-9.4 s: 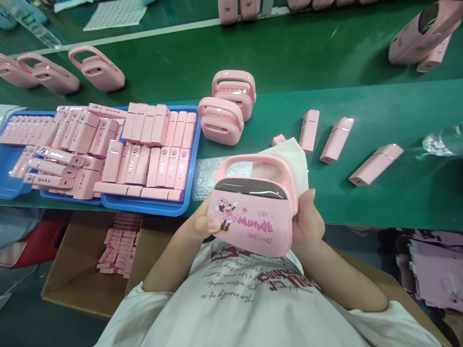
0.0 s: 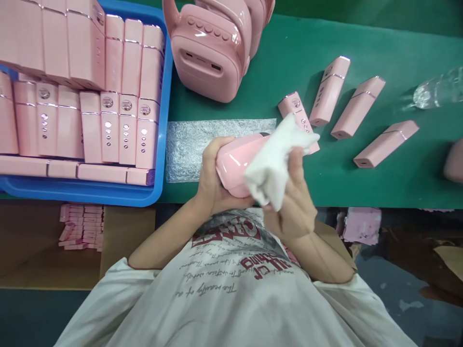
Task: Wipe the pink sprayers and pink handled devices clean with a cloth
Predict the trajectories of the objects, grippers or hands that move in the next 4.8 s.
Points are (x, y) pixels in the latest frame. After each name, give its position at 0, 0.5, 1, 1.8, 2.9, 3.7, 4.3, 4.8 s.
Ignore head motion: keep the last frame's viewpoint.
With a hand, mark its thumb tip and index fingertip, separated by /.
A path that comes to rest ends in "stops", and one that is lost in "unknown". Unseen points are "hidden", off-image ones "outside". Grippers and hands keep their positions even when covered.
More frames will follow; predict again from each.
white cloth: (276, 164) (318, 158) (293, 186) outside outside hidden outside outside
pink handled speaker: hidden (240, 148) (255, 140) outside outside stops
pink handled speaker: hidden outside outside outside outside hidden (306, 7) (322, 10)
pink stick-shaped sprayer: (329, 91) (329, 91) (329, 91) (329, 91) outside outside outside outside
right hand: (264, 207)/(248, 198) (340, 157)/(325, 137) (273, 175)/(259, 166) outside outside unknown

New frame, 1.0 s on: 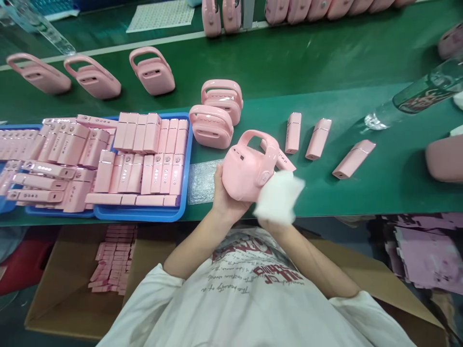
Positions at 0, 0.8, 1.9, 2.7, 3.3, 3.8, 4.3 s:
white cloth: (279, 198) (306, 57) (299, 66) outside (282, 80) (301, 84) hidden
pink handled speaker: (247, 169) (269, 81) (275, 58) stops
pink handled speaker: (154, 73) (154, 73) (164, 75) (259, 41) (261, 101) (269, 101) (269, 101)
pink handled speaker: (97, 79) (97, 79) (97, 79) (97, 79) (109, 76) (124, 63) (220, 177)
pink stick-shaped sprayer: (293, 133) (293, 133) (289, 87) (291, 74) (293, 66) stops
left hand: (220, 161)/(254, 162) (247, 186)/(240, 170) (156, 64)/(152, 59) (244, 10)/(253, 1) (114, 63)/(104, 57) (82, 34)/(102, 28) (218, 172)/(224, 185)
right hand: (261, 189)/(254, 187) (283, 55)/(286, 64) (288, 80)/(294, 81) (287, 9)/outside (277, 86)/(283, 89) (296, 77)/(299, 89) unknown

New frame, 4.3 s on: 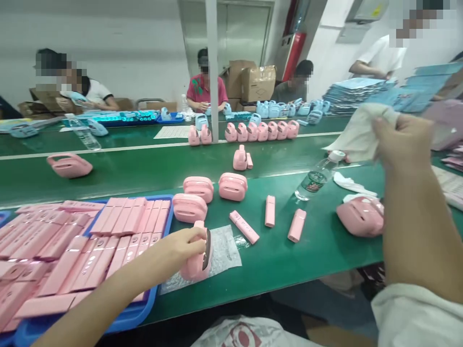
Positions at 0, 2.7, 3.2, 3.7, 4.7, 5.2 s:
white cloth: (362, 132) hidden (216, 230) (193, 239) (222, 242) (201, 259)
pink handled speaker: (197, 254) (203, 250) (204, 250) (207, 261) (216, 293) (221, 284)
left hand: (194, 251)/(199, 263) (204, 272)/(193, 243) (208, 278)/(194, 245) unknown

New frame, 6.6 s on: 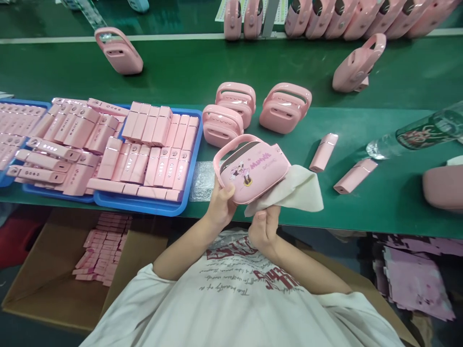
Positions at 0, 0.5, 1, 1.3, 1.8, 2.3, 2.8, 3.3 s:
white cloth: (295, 191) (281, 161) (283, 156) (271, 201) (282, 180) (293, 179) (293, 167) (299, 174)
pink handled speaker: (253, 170) (245, 185) (251, 183) (249, 175) (243, 170) (251, 177) (280, 190) (282, 189)
left hand: (234, 180)/(234, 158) (221, 179)/(247, 175) (232, 167)/(248, 171) (227, 167)/(238, 170) (218, 156)/(240, 159) (220, 159)/(244, 160) (251, 179)/(250, 163) (268, 211)/(267, 175)
right hand: (243, 218)/(238, 192) (275, 184)/(261, 158) (275, 177)/(258, 171) (274, 159)/(252, 174) (296, 166)/(291, 192) (303, 184)/(300, 212) (291, 177)/(289, 159) (282, 186)/(284, 167)

